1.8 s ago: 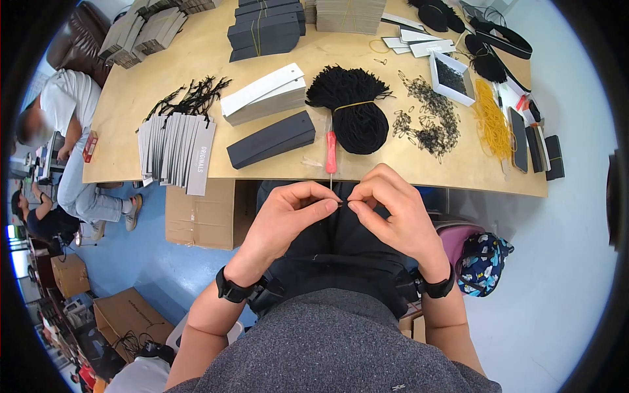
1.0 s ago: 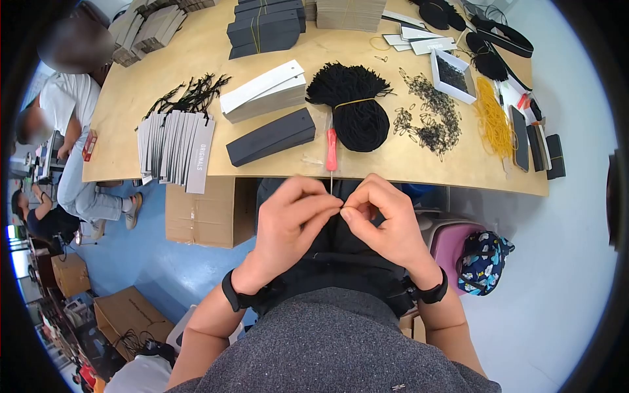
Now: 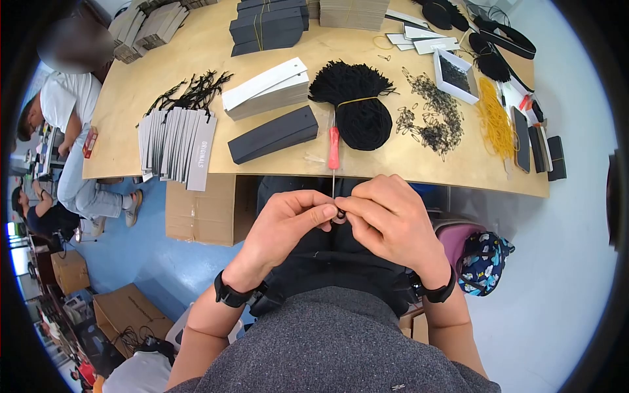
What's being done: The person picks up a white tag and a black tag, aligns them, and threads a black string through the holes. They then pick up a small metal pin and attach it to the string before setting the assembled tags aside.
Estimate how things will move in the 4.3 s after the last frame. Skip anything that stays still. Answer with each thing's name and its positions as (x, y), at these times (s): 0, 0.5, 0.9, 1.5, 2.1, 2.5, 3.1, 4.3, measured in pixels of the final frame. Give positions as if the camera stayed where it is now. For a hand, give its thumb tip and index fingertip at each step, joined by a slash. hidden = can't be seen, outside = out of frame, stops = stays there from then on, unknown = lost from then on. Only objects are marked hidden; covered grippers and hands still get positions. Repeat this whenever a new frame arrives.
black string: (340, 213) (339, 199) (340, 199) (349, 204) hidden hidden hidden (346, 214)
white tag: (263, 81) (263, 81) (263, 81) (263, 81) (263, 81) (263, 81) (282, 123) (321, 193)
black tag: (272, 132) (272, 132) (272, 132) (272, 132) (272, 132) (272, 132) (272, 132) (319, 197)
left hand: (334, 206)/(341, 211) (331, 203)/(332, 200) (333, 203)/(336, 201) (337, 204)/(343, 199) (326, 197)/(332, 183) (291, 100)/(288, 71) (284, 130)/(280, 106) (320, 202)/(324, 182)
right hand: (350, 219)/(348, 204) (350, 200)/(352, 191) (347, 208)/(354, 199) (370, 205)/(374, 200) (352, 216)/(359, 149) (353, 202)/(355, 202) (359, 214)/(361, 213) (350, 215)/(351, 216)

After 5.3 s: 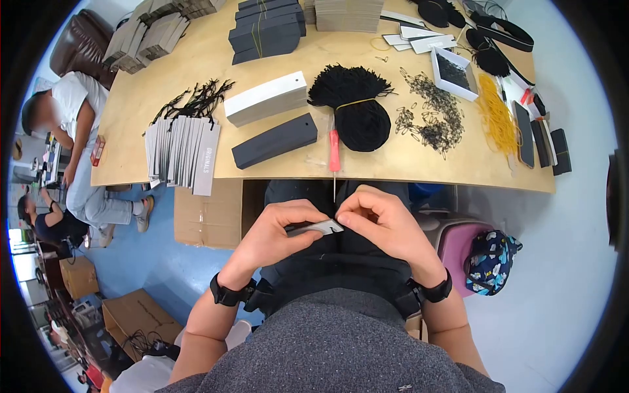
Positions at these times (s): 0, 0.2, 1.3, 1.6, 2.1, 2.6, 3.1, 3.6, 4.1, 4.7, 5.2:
black string: (333, 226) (336, 222) (376, 208) (384, 208) (181, 48) (211, 112) stops
white tag: (318, 228) (311, 223) (308, 233) (319, 245) (173, 95) (194, 142) (193, 154) stops
black string: hidden hidden hidden hidden hidden hidden (369, 149) (334, 194) (351, 190) (351, 198) (344, 202)
left hand: (316, 235)/(327, 221) (313, 234)/(322, 219) (316, 237)/(324, 203) (316, 248)/(339, 228) (172, 86)/(171, 50) (189, 150)/(190, 119) (313, 206)/(326, 188) (342, 153)/(358, 158) (344, 188)/(359, 197) (346, 199)/(355, 203) (339, 203)/(342, 199)
right hand: (345, 214)/(341, 211) (355, 214)/(354, 231) (415, 194)/(404, 205) (421, 186)/(412, 194) (395, 206)/(374, 191) (372, 198)/(366, 183) (372, 157)/(376, 150) (338, 257)/(337, 250) (359, 196)/(361, 186) (369, 200)/(369, 187) (411, 155)/(416, 152)

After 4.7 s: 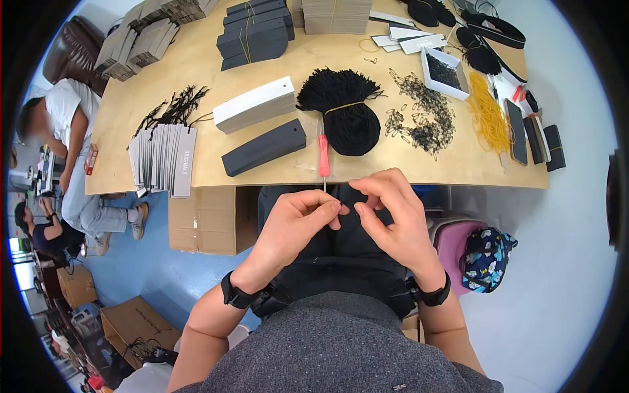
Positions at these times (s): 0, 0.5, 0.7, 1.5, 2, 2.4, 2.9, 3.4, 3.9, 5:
black string: (341, 203) (335, 207) (330, 205) (335, 201) (335, 200) (334, 200) (337, 204) (338, 213) (331, 223) (331, 208)
left hand: (337, 205)/(346, 208) (330, 208)/(332, 205) (325, 206)/(328, 202) (327, 201)/(329, 198) (325, 201)/(331, 198) (323, 201)/(330, 198) (328, 212)/(330, 200) (332, 217)/(333, 205) (327, 214)/(335, 213) (325, 213)/(329, 207)
right hand: (359, 204)/(358, 192) (401, 158)/(406, 154) (411, 143)/(413, 140) (349, 192)/(344, 212) (346, 202)/(347, 192) (349, 203)/(349, 196) (341, 217)/(347, 212) (342, 219)/(350, 212) (343, 218)/(339, 205) (339, 217)/(343, 209)

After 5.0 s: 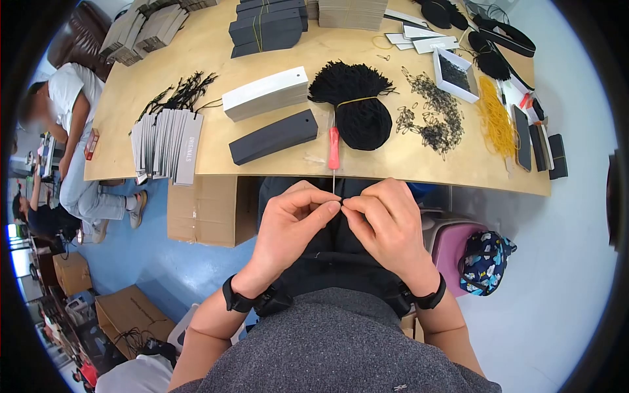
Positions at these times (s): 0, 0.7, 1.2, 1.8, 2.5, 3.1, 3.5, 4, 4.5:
black string: (341, 201) (365, 207) (394, 177) hidden hidden (361, 214) (352, 217) (336, 205) (342, 202)
white tag: (264, 87) (264, 87) (264, 87) (275, 81) (284, 127) (308, 206) (309, 205) (322, 202) (320, 200)
left hand: (335, 206)/(338, 201) (332, 213)/(341, 199) (333, 191)/(339, 176) (282, 80)/(280, 56) (289, 136)/(285, 114) (315, 218)/(318, 191) (319, 217)/(323, 191) (322, 213)/(325, 188) (322, 207)/(324, 192)
right hand: (349, 211)/(354, 203) (373, 209)/(375, 208) (389, 189)/(398, 157) (360, 201)/(360, 198) (359, 216)/(360, 213) (367, 217)/(367, 213) (358, 220)/(358, 216) (347, 214)/(348, 210) (349, 209)/(354, 206)

